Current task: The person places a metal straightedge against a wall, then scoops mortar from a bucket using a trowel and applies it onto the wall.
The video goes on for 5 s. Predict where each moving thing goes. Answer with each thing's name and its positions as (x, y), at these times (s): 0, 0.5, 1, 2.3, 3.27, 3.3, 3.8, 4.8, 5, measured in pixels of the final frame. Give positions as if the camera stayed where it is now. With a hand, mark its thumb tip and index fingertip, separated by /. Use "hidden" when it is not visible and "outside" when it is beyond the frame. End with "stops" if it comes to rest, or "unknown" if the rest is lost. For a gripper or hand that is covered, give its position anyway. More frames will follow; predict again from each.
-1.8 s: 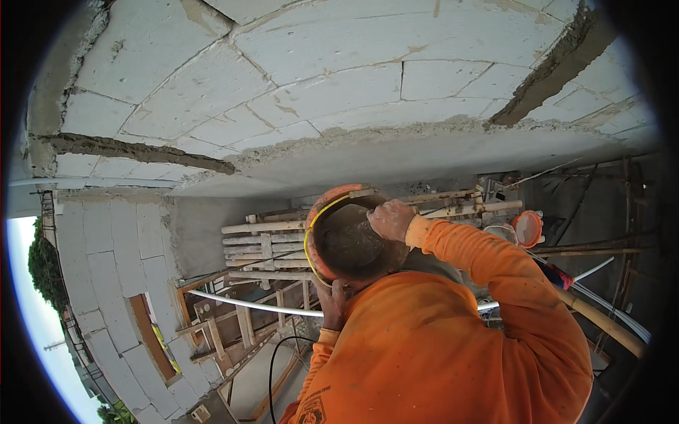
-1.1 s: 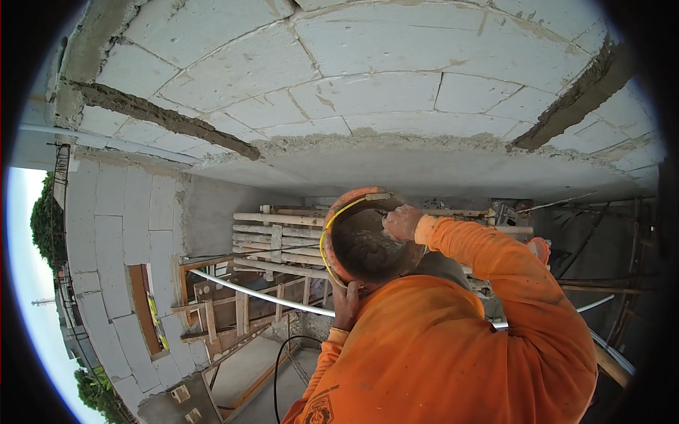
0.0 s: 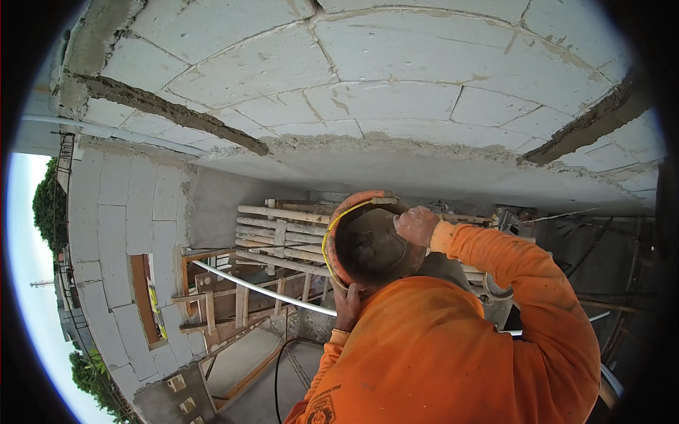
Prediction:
orange mortar bucket with yellow handle: (373, 241) (369, 241) (368, 244) (374, 242) (371, 242) (371, 241) (365, 246) stops
steel trowel with wooden handle: (386, 220) (381, 247) (386, 248) (374, 255) (381, 219) (382, 219) (384, 263) (368, 229) (369, 258)
right hand: (403, 231)/(405, 228) (403, 245)/(405, 244) (398, 256)/(405, 249) (393, 255)/(395, 251) (398, 222)/(400, 217) (399, 224)/(401, 219) (390, 267)/(404, 267) (385, 241)/(386, 236) (389, 253)/(390, 247)

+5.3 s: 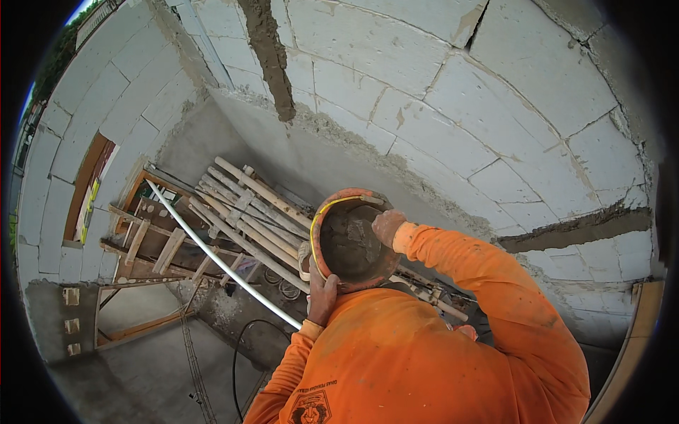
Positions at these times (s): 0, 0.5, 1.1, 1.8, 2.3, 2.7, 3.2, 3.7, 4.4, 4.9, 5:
orange mortar bucket with yellow handle: (356, 240) (345, 237) (355, 240) (344, 233) (353, 246) (345, 243) (336, 234) (359, 238) stops
steel trowel with wooden handle: (368, 220) (356, 246) (376, 232) (360, 210) (374, 243) (357, 255) (336, 244) (367, 224) (382, 222) (362, 256) (389, 236)
left hand: (333, 277)/(326, 263) (329, 276)/(323, 264) (331, 275)/(327, 268) (326, 275)/(330, 274) (327, 280)/(322, 273) (325, 282)/(317, 272) (319, 277)/(316, 271) (334, 273)/(327, 258) (339, 276)/(333, 261) (333, 278)/(327, 258) (332, 276)/(325, 257)
right hand: (387, 235)/(388, 231) (377, 250)/(381, 246) (391, 240)/(394, 239) (384, 230)/(384, 226) (389, 248)/(395, 244) (369, 261)/(380, 260) (350, 239)/(348, 253) (385, 234)/(384, 228) (396, 238)/(399, 236) (382, 268)/(385, 268) (394, 258)/(398, 258)

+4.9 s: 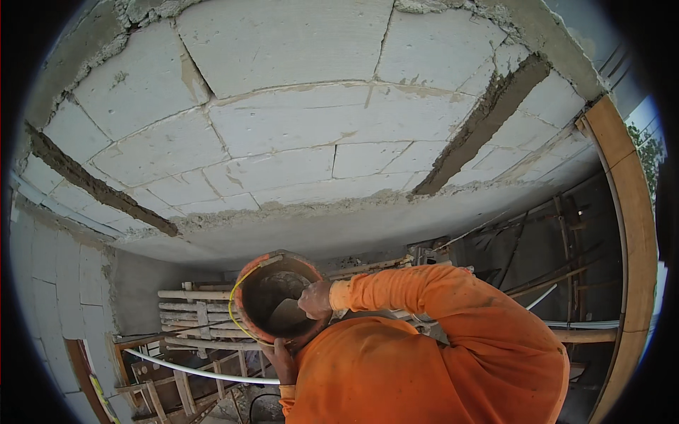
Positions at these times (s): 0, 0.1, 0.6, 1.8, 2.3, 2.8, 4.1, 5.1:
orange mortar bucket with yellow handle: (280, 299) (283, 299) (288, 297) (293, 299) (271, 292) (221, 276) (252, 288) (220, 275)
steel trowel with wooden handle: (292, 312) (301, 279) (296, 306) (301, 301) (326, 275) (396, 285) (269, 292) (336, 281)
left hand: (284, 343)/(269, 331) (282, 342)/(268, 331) (283, 338)/(272, 329) (278, 335)/(274, 331) (243, 310)/(244, 311) (197, 288)/(195, 287) (222, 291)/(220, 285) (191, 281)/(187, 274)
right hand: (315, 309)/(318, 306) (319, 293)/(323, 290) (319, 310)/(324, 308) (322, 305)/(333, 309) (340, 304)/(337, 310) (378, 295)/(370, 290) (276, 314)/(283, 315) (318, 305)/(312, 303)

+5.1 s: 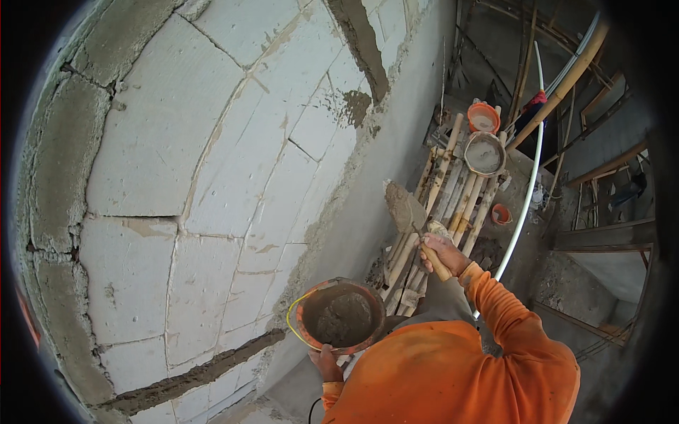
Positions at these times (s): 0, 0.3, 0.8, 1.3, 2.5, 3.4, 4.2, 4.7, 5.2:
orange mortar bucket with yellow handle: (339, 317) (339, 334) (349, 324) (366, 289) (347, 306) (341, 324) (355, 303) (342, 314) (338, 327)
steel trowel with wooden handle: (410, 216) (476, 175) (305, 246) (384, 293) (413, 215) (275, 278) (372, 317) (369, 276) (490, 154)
left hand: (328, 346)/(321, 345) (327, 366)/(317, 363) (339, 354)/(332, 353) (344, 312)/(338, 308) (328, 333)/(320, 332) (325, 350)/(319, 348) (333, 323)/(326, 318) (324, 340)/(315, 339) (324, 353)/(326, 353)
right hand: (421, 247)/(415, 250) (450, 194)/(453, 191) (345, 281)/(344, 267) (405, 296)/(409, 291) (431, 236)/(423, 244) (322, 313)/(316, 290) (393, 316)/(396, 314) (400, 287)/(401, 294) (466, 182)/(464, 179)

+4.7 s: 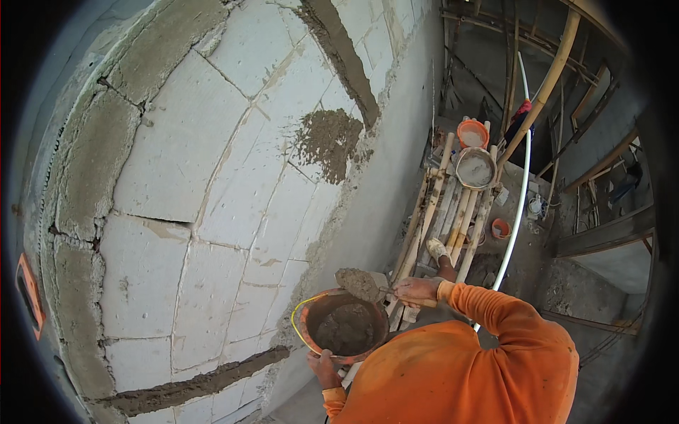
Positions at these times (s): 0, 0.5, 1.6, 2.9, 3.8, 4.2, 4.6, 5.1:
orange mortar bucket with yellow handle: (344, 325) (340, 340) (389, 242) (359, 291) (372, 273) (385, 240) (382, 251) (352, 301)
steel trowel with wooden handle: (367, 286) (471, 163) (399, 222) (426, 177) (382, 209) (404, 250) (382, 256) (431, 191)
left hand: (326, 351)/(318, 350) (327, 365)/(329, 365) (369, 269)/(362, 270) (341, 317)/(334, 318) (357, 300)/(351, 300) (362, 258)/(355, 256) (356, 275)/(349, 273) (335, 328)/(331, 328)
right hand: (396, 295)/(398, 302) (450, 190)/(449, 189) (422, 229)/(423, 226) (427, 200)/(424, 206) (405, 222)/(407, 225) (419, 253)/(422, 251) (408, 255)/(414, 257) (433, 215)/(429, 219)

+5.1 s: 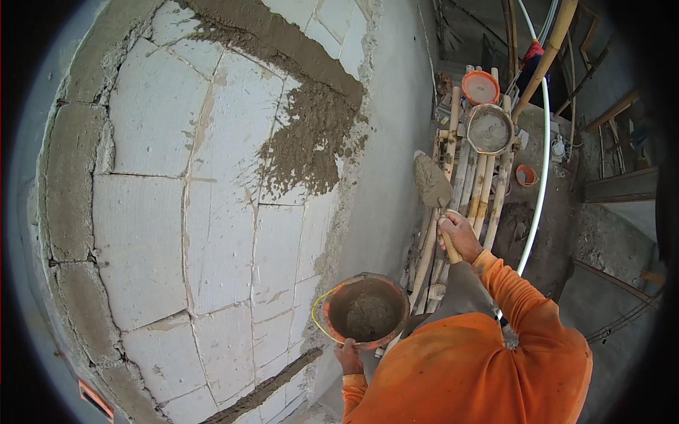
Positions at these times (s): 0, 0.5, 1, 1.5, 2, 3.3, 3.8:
orange mortar bucket with yellow handle: (366, 311) (365, 338) (385, 295) (387, 283) (369, 306) (389, 292) (401, 311)
steel trowel with wooden handle: (435, 192) (262, 185) (398, 268) (405, 294) (399, 252) (407, 224) (370, 172)
left hand: (353, 340)/(348, 340) (353, 362)/(350, 363) (368, 324)/(361, 324) (362, 309)/(356, 305) (354, 336)/(348, 338) (379, 329)/(375, 328) (395, 342)/(393, 346)
right hand: (439, 222)/(436, 225) (286, 235)/(292, 223) (421, 281)/(423, 276) (426, 288)/(435, 289) (426, 265)/(427, 271) (401, 232)/(401, 240) (363, 177)/(361, 183)

